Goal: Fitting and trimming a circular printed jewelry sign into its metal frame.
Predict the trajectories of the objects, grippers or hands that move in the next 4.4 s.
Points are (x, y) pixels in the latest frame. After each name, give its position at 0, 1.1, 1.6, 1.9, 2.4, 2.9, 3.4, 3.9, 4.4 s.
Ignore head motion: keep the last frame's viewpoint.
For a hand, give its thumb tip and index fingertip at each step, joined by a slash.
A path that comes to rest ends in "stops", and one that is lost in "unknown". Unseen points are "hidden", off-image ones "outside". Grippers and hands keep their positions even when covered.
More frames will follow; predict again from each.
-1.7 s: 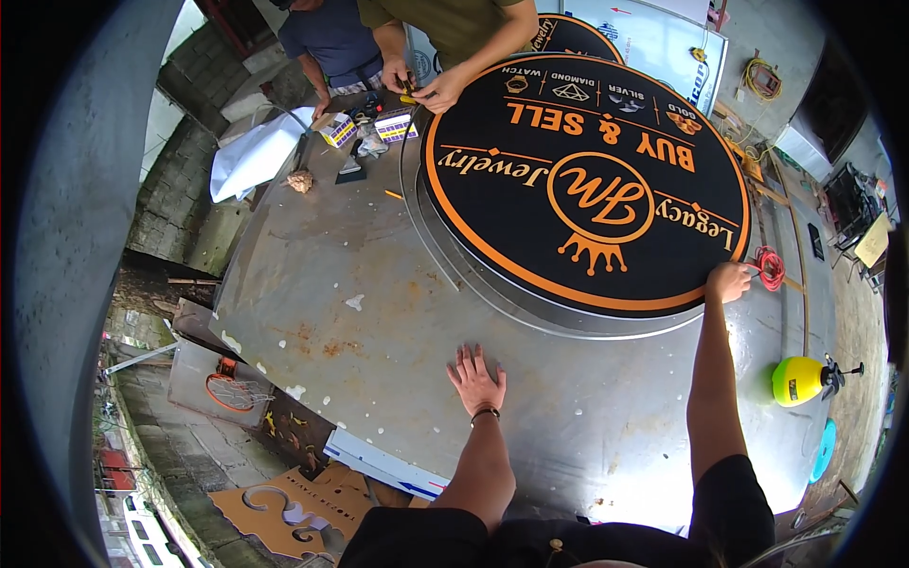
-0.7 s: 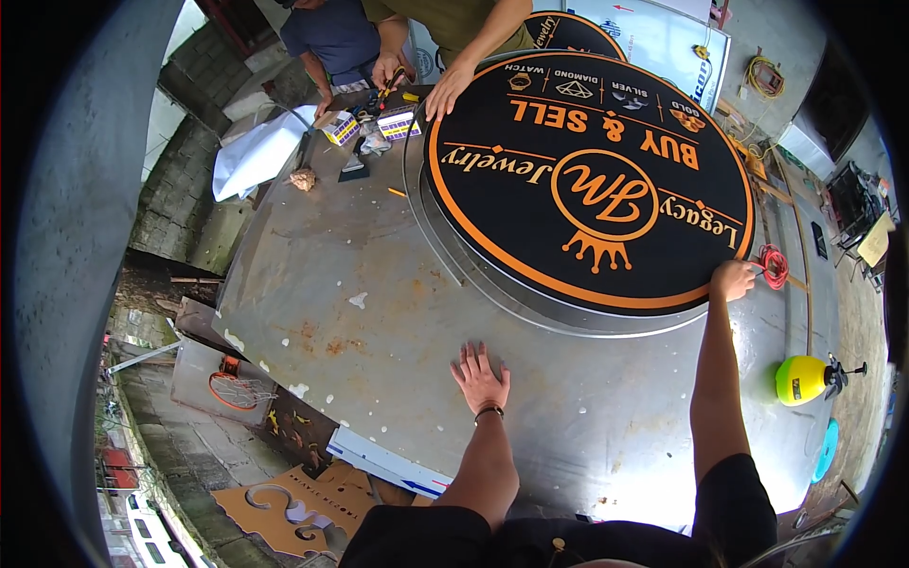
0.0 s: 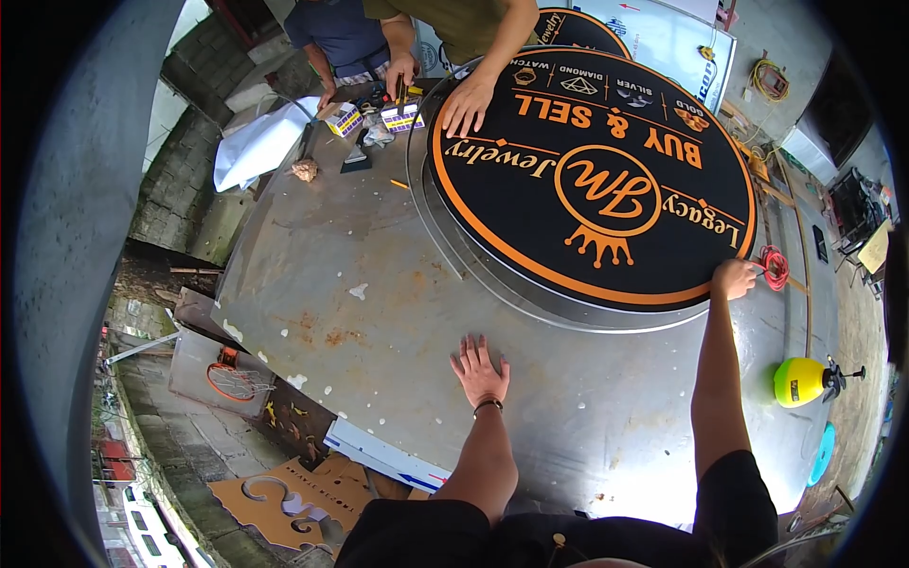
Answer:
thin curved silver metal trim strip: (572, 328) (539, 323) (561, 329) (568, 329) (572, 330) (571, 329) (572, 330) (570, 330) hidden

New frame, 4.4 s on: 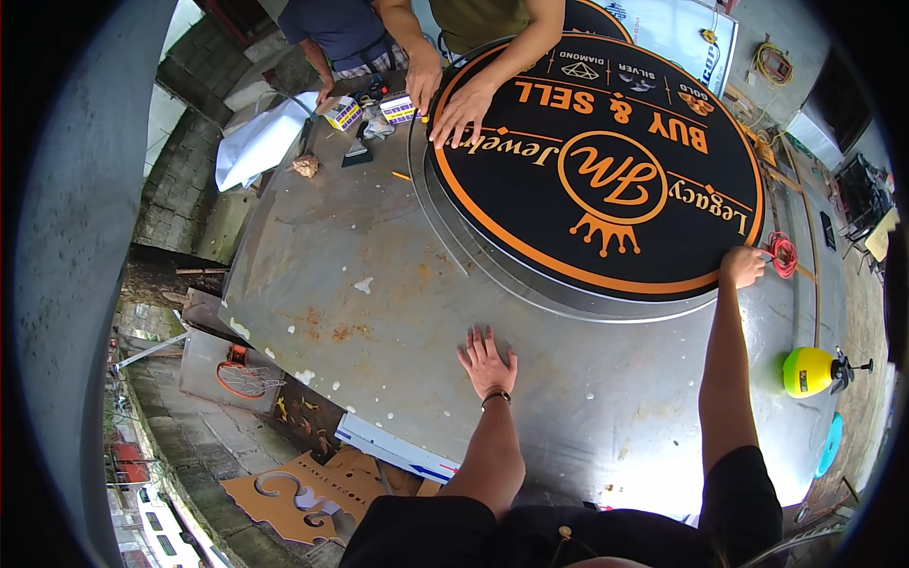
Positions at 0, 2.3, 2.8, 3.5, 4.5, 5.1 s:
thin curved silver metal trim strip: hidden (579, 319) (579, 319) (578, 320) (583, 323) (598, 332)

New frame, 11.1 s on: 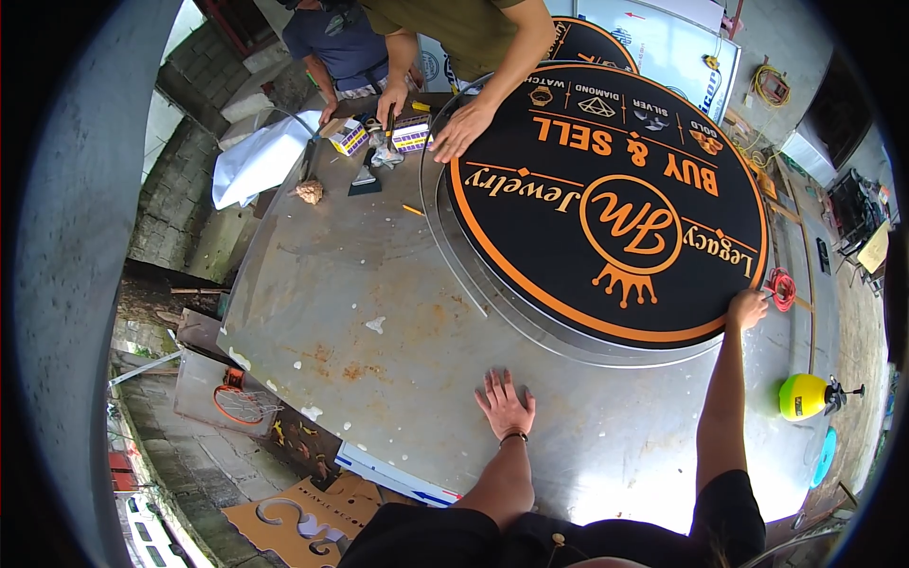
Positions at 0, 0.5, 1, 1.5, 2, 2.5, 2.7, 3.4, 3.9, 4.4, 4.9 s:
thin curved silver metal trim strip: (595, 362) (595, 363) (594, 362) (593, 362) (581, 359) (564, 351) (563, 353) (551, 350) (554, 349) (556, 347) (563, 348)

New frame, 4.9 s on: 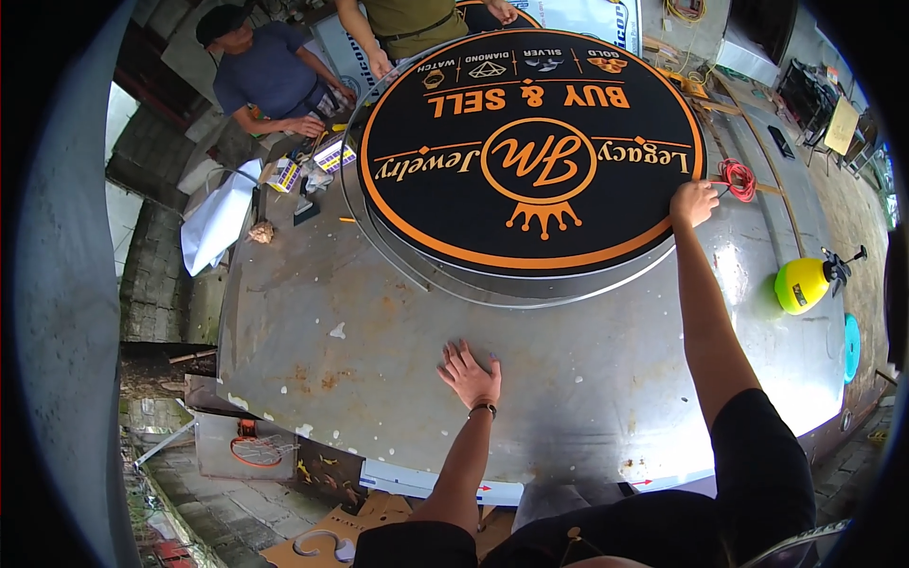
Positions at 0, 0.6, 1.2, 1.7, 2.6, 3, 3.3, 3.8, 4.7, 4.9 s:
thin curved silver metal trim strip: (523, 307) (524, 307) (527, 305) (544, 302) (527, 310) stops

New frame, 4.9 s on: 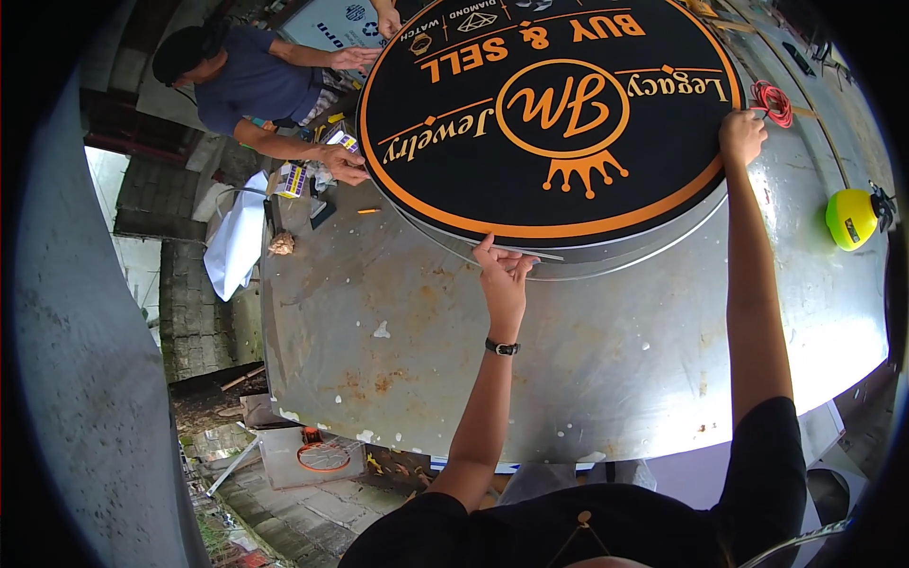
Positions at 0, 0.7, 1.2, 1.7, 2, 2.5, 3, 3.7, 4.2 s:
left hand: (523, 250)/(493, 233) (533, 253)/(531, 235) (547, 254)/(545, 235) (553, 260)/(572, 227) (552, 261)/(596, 233) (553, 258)/(600, 235) unknown

